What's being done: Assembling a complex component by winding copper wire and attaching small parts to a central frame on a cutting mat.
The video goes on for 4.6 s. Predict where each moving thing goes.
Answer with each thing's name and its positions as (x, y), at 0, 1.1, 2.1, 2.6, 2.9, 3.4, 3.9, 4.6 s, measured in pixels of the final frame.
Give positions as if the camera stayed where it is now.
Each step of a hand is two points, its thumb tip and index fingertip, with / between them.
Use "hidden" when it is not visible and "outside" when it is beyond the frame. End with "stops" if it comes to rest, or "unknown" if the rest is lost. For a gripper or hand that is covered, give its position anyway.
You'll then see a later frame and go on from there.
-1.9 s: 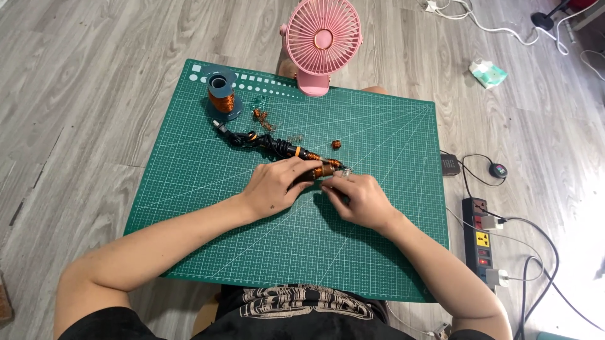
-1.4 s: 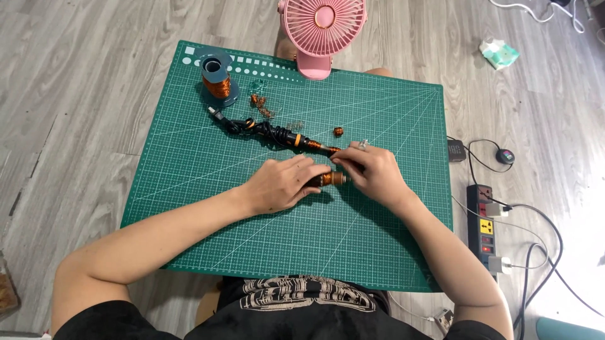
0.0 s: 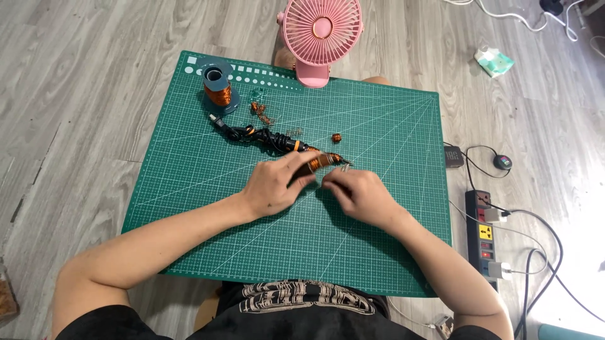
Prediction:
dark-handled cylindrical component with copper winding: (315, 164) (324, 196) (320, 183) (319, 177) (321, 192) (321, 174) (324, 195) (315, 165)
left hand: (314, 176)/(323, 153) (317, 204)/(327, 183) (317, 192)/(325, 173) (315, 185)/(323, 169) (317, 200)/(330, 178) (317, 185)/(327, 163) (315, 200)/(329, 179) (315, 179)/(319, 158)
right hand: (330, 183)/(326, 186) (343, 173)/(338, 179) (336, 183)/(334, 182) (338, 174)/(330, 177) (337, 172)/(336, 173) (333, 185)/(330, 189) (345, 168)/(340, 169) (331, 178)/(328, 181)

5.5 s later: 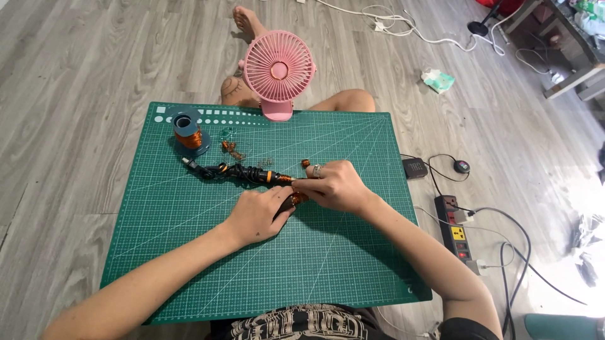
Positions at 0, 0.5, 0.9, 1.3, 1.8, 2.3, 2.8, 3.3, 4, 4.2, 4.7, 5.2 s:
dark-handled cylindrical component with copper winding: (293, 200) (293, 195) (296, 200) (295, 203) (283, 187) (296, 205) (288, 188) (293, 202) (292, 196) (284, 182) (291, 197) (298, 204)
left hand: (289, 211)/(292, 188) (287, 207)/(291, 187) (291, 209)/(296, 190) (289, 212)/(296, 192) (288, 194)/(290, 175) (293, 211)/(298, 191) (288, 196)/(292, 178) (293, 208)/(299, 191) (292, 205)/(293, 186) (283, 194)/(285, 174) (291, 203)/(293, 188) (293, 209)/(300, 194)
right hand: (297, 184)/(297, 184) (299, 181)/(300, 181) (302, 184)/(303, 183) (305, 187)/(304, 185) (301, 202)/(297, 201) (304, 189)/(305, 191) (299, 198)/(299, 202) (307, 191)/(303, 191) (307, 181)/(306, 186) (297, 195)/(296, 197) (308, 186)/(304, 187) (305, 182)/(302, 185)

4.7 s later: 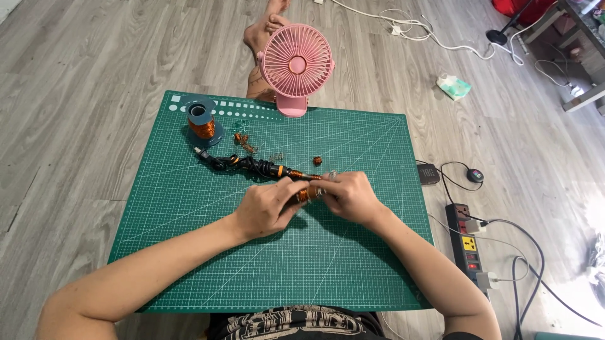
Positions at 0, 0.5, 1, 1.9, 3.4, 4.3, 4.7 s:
dark-handled cylindrical component with copper winding: (302, 195) (309, 202) (295, 183) (305, 192) stops
left hand: (302, 201)/(306, 185) (304, 206)/(312, 192) (298, 192)/(302, 172) (299, 200)/(306, 183) (305, 198)/(300, 184) stops
right hand: (321, 184)/(316, 185) (319, 180)/(315, 183) (310, 196)/(308, 196) (312, 197)/(317, 202) (312, 201)/(313, 203) (312, 195)/(313, 196) (305, 199)/(304, 179)

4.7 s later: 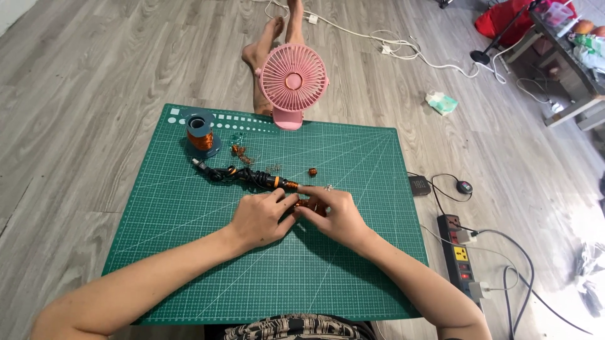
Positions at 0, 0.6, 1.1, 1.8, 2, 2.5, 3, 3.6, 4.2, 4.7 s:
dark-handled cylindrical component with copper winding: (299, 204) (296, 205) (297, 208) (293, 188) (284, 180) (286, 180) (270, 165) (275, 172) (301, 205) (286, 183)
left hand: (296, 213)/(296, 198) (296, 212)/(295, 197) (298, 212)/(295, 202) (298, 195)/(292, 183) (293, 185)/(287, 178) (286, 181)/(297, 180) (272, 162)/(277, 163) (288, 175)/(286, 173) (289, 214)/(301, 184) (290, 194)/(291, 174)
right hand: (299, 209)/(298, 190) (303, 211)/(299, 207) (311, 202)/(301, 206) (317, 190)/(302, 183) (319, 186)/(307, 179) (317, 190)/(306, 186) (316, 205)/(304, 206) (312, 223)/(304, 229) (324, 194)/(305, 174) (313, 202)/(299, 177)

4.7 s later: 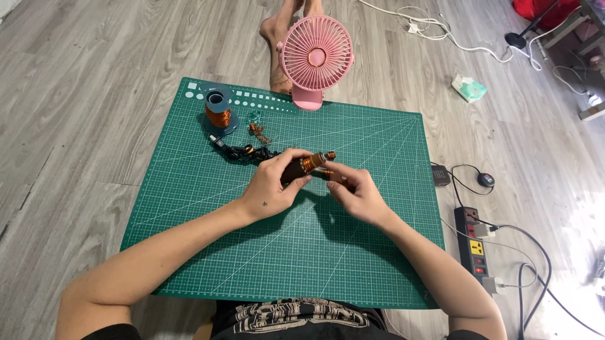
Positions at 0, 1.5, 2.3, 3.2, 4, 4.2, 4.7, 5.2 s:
dark-handled cylindrical component with copper winding: (306, 164) (308, 176) (314, 193) (310, 187) (300, 169) (310, 180) (318, 197) (296, 161)
left hand: (311, 176)/(313, 156) (307, 181)/(312, 166) (308, 194)/(317, 184) (304, 188)/(312, 178) (297, 172)/(302, 161) (302, 179)/(313, 173) (309, 192)/(319, 188) (299, 169)/(301, 152)
right hand: (332, 186)/(319, 160) (335, 185)/(316, 186) (326, 182)/(315, 179) (329, 179)/(330, 181) (319, 193)/(311, 189) (323, 195)/(318, 194) (348, 167)/(332, 164) (322, 187)/(307, 181)

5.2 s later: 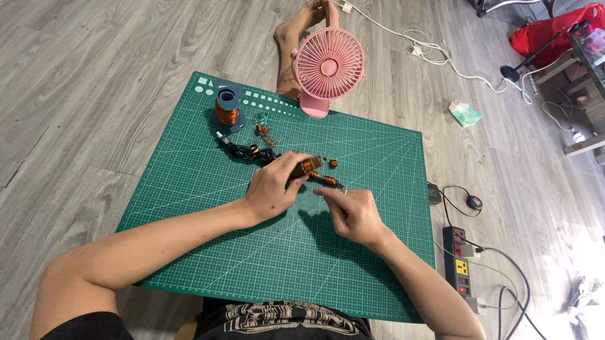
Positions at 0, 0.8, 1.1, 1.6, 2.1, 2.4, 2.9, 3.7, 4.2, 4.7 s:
dark-handled cylindrical component with copper winding: (305, 166) (316, 187) (323, 205) (323, 202) (311, 177) (324, 210) (316, 185) (319, 188) (316, 180) (325, 205)
left hand: (307, 174)/(311, 158) (311, 190)/(323, 180) (316, 200)/(330, 198) (313, 196)/(331, 189) (308, 183)/(320, 165) (315, 205)/(328, 196) (312, 192)/(320, 180) (317, 196)/(325, 181) (313, 185)/(321, 170) (315, 196)/(327, 193)
right hand: (329, 194)/(315, 187) (336, 190)/(326, 193) (340, 177)/(336, 177) (346, 179)/(340, 185) (323, 201)/(319, 203) (343, 181)/(340, 184) (330, 196)/(318, 198) (338, 188)/(330, 192) (332, 187)/(330, 191) (339, 181)/(335, 181)

